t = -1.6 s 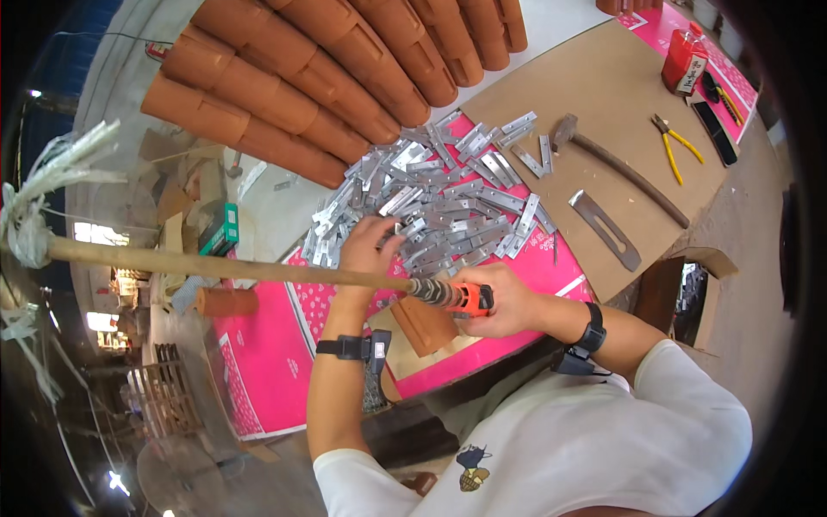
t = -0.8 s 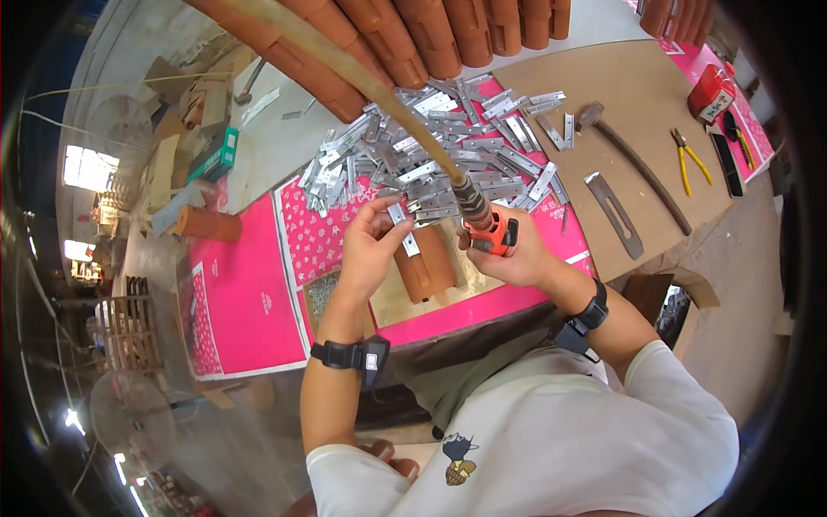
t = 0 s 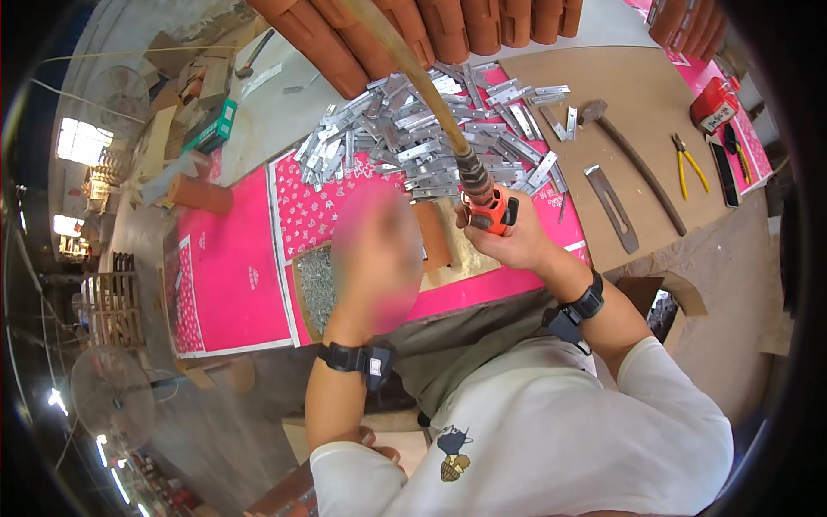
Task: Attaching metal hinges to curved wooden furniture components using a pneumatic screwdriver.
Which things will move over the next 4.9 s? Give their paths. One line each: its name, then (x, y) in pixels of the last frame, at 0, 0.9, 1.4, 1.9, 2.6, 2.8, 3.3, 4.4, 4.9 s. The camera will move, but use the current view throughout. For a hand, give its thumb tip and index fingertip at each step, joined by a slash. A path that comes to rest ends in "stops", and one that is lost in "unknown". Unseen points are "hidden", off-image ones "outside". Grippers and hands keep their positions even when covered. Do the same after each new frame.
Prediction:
red pneumatic screwdriver: (490, 211) (491, 215) (492, 215) (510, 208) (520, 195) (502, 205) (496, 205) (507, 181) (509, 193)
left hand: (416, 227)/(408, 200) (408, 220)/(404, 207) (406, 221)/(407, 210) (410, 214)/(412, 205) (341, 294)/(334, 284) (333, 300)/(329, 297) (320, 295)/(314, 290) unknown
right hand: (473, 234)/(465, 211) (473, 235)/(467, 212) (468, 236)/(464, 213) (482, 230)/(478, 211) (493, 222)/(485, 201) (476, 228)/(469, 206) (473, 229)/(468, 206) (491, 210)/(484, 188) (490, 223)/(482, 203)

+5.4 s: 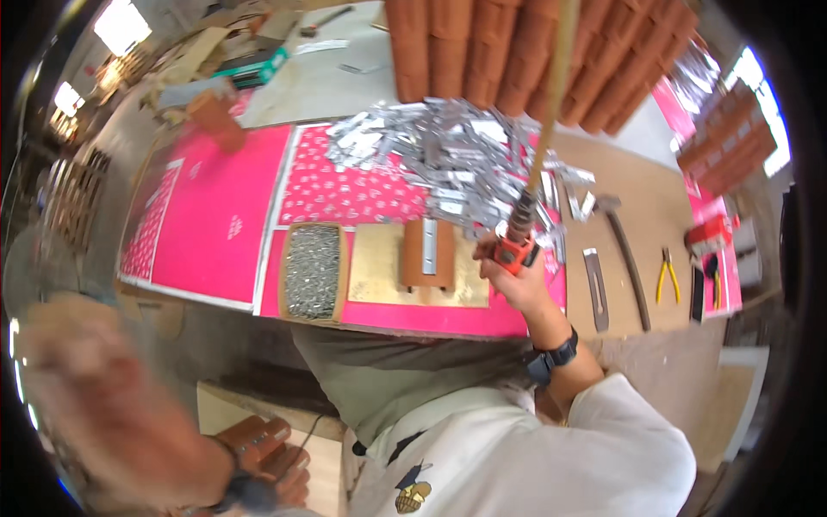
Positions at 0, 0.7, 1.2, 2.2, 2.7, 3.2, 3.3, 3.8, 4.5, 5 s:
red pneumatic screwdriver: (514, 251) (548, 215) (506, 226) (486, 204) (487, 207) (485, 201) (489, 204) (491, 213) (516, 198) (548, 247)
small silver screw: hidden (434, 312) (443, 310) (442, 259) stops
left hand: (54, 364)/(54, 332) (430, 318)/(433, 311) (441, 318)/(435, 313) (440, 270)/(437, 261) (442, 272)/(440, 257) (441, 272)/(437, 258) (441, 273)/(438, 260) (464, 292)/(414, 233) (462, 287)/(413, 235) (383, 278)/(363, 254)
right hand: (484, 266)/(483, 244) (497, 244)/(484, 196) (457, 252)/(442, 212) (439, 221)/(433, 191) (439, 222)/(436, 196) (439, 218)/(436, 192) (439, 223)/(438, 200) (440, 227)/(436, 202) (471, 212)/(466, 187) (514, 261)/(508, 234)

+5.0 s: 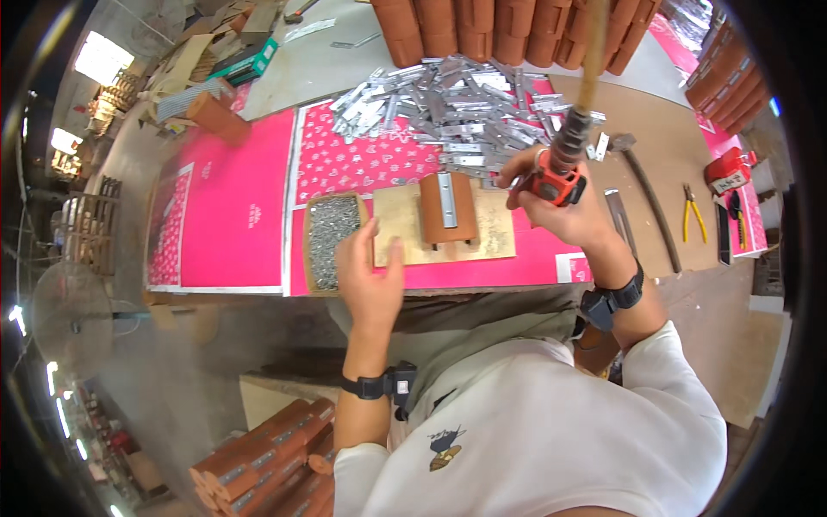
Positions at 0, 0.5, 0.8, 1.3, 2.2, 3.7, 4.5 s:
red pneumatic screwdriver: (556, 181) (534, 199) (529, 194) (545, 180) (514, 140) (471, 117) (460, 115)
small silver screw: hidden hidden hidden (393, 246) (466, 241) (441, 186) (438, 190)
left hand: (397, 243)/(373, 223) (342, 241)/(337, 238) (330, 240)/(327, 237) (398, 245)/(392, 229) (460, 250)/(453, 243) (456, 209)/(426, 176) (464, 216)/(421, 174)
right hand: (523, 202)/(512, 174) (511, 211)/(505, 187) (507, 213)/(502, 188) (518, 199)/(509, 181) (444, 171)/(419, 145) (433, 140)/(415, 117) (429, 142)/(417, 111)

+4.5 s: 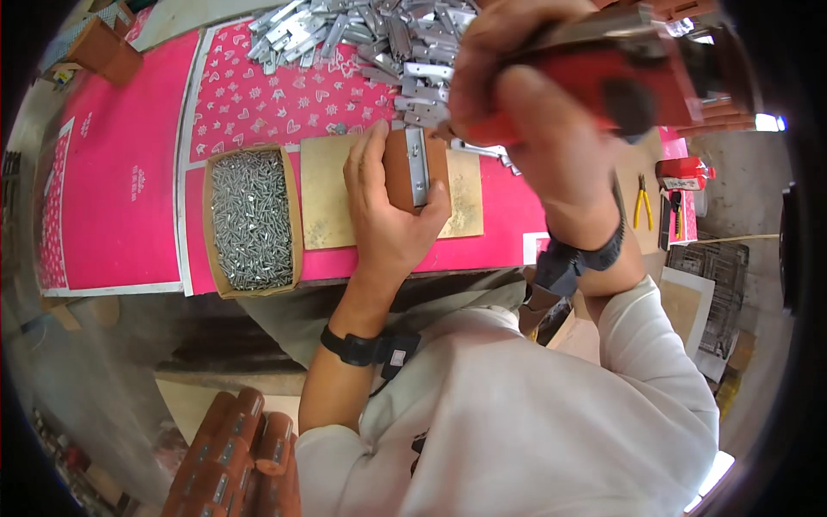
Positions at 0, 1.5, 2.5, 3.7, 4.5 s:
red pneumatic screwdriver: (594, 88) (614, 125) (641, 79) (540, 54) (544, 72)
small silver screw: hidden (360, 116) (399, 159) (408, 142) hidden
left hand: (432, 185)/(384, 124) (349, 124)/(348, 114) (396, 166)/(388, 156) (410, 153)/(404, 140) (414, 164)/(406, 141)
right hand: (515, 101)/(497, 42) (553, 132)/(547, 85) (590, 48)/outside (457, 71)/(444, 32) (456, 86)/(444, 49)

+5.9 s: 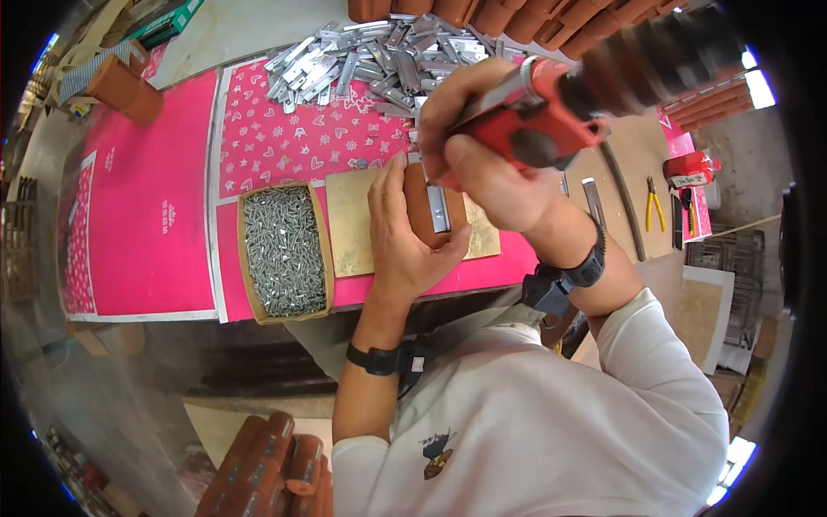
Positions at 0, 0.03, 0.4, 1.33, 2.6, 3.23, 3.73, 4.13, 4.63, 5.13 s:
red pneumatic screwdriver: (532, 125) (530, 125) (581, 115) (529, 134) (593, 181) (597, 177) (634, 149) (629, 134) (627, 134) (584, 143)
small silver screw: hidden hidden hidden hidden hidden hidden (436, 243) (437, 240) (440, 234) (443, 224)
left hand: (462, 223)/(400, 156) (463, 224)/(401, 156) (451, 219)/(404, 156) (439, 203)/(415, 186) (409, 201)/(404, 181) (379, 229)/(369, 215) (430, 252)/(431, 237) (438, 244)/(435, 228) (436, 242)/(429, 234) (451, 239)/(440, 232)
right hand: (446, 146)/(439, 113) (443, 148)/(436, 116) (504, 132)/(492, 86) (451, 153)/(445, 131) (557, 197)/(560, 171) (565, 203)/(565, 172) (585, 182)/(579, 147) (572, 156)/(531, 98) (568, 161)/(526, 107) (517, 191)/(504, 139)

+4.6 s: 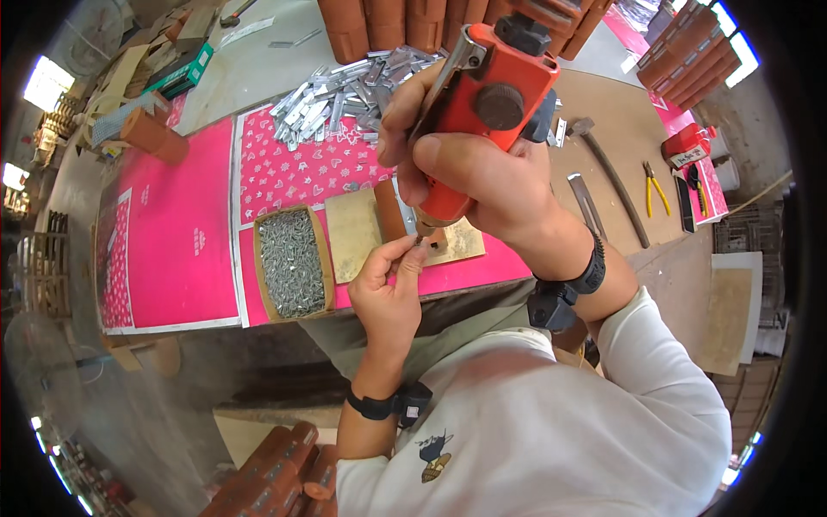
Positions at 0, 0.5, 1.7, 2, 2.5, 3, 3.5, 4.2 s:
red pneumatic screwdriver: (491, 110) (474, 131) (421, 128) (445, 111) (504, 158) (533, 185) (504, 212) (484, 238)
small silver screw: (419, 240) (419, 231) (402, 196) (398, 188) hidden hidden hidden hidden
left hand: (416, 247)/(410, 242) (429, 244)/(417, 238) (407, 209)/(398, 193) (404, 204)/(398, 194) (396, 202)/(389, 195) (398, 195)/(392, 189) (398, 198)/(391, 192) (366, 203)/(359, 199)
right hand: (429, 149)/(398, 120) (421, 184)/(397, 147) (385, 163)/(369, 137) (397, 141)/(386, 118) (464, 185)/(456, 166) (498, 211)/(492, 194) (474, 236)/(475, 213) (470, 272)/(461, 237)

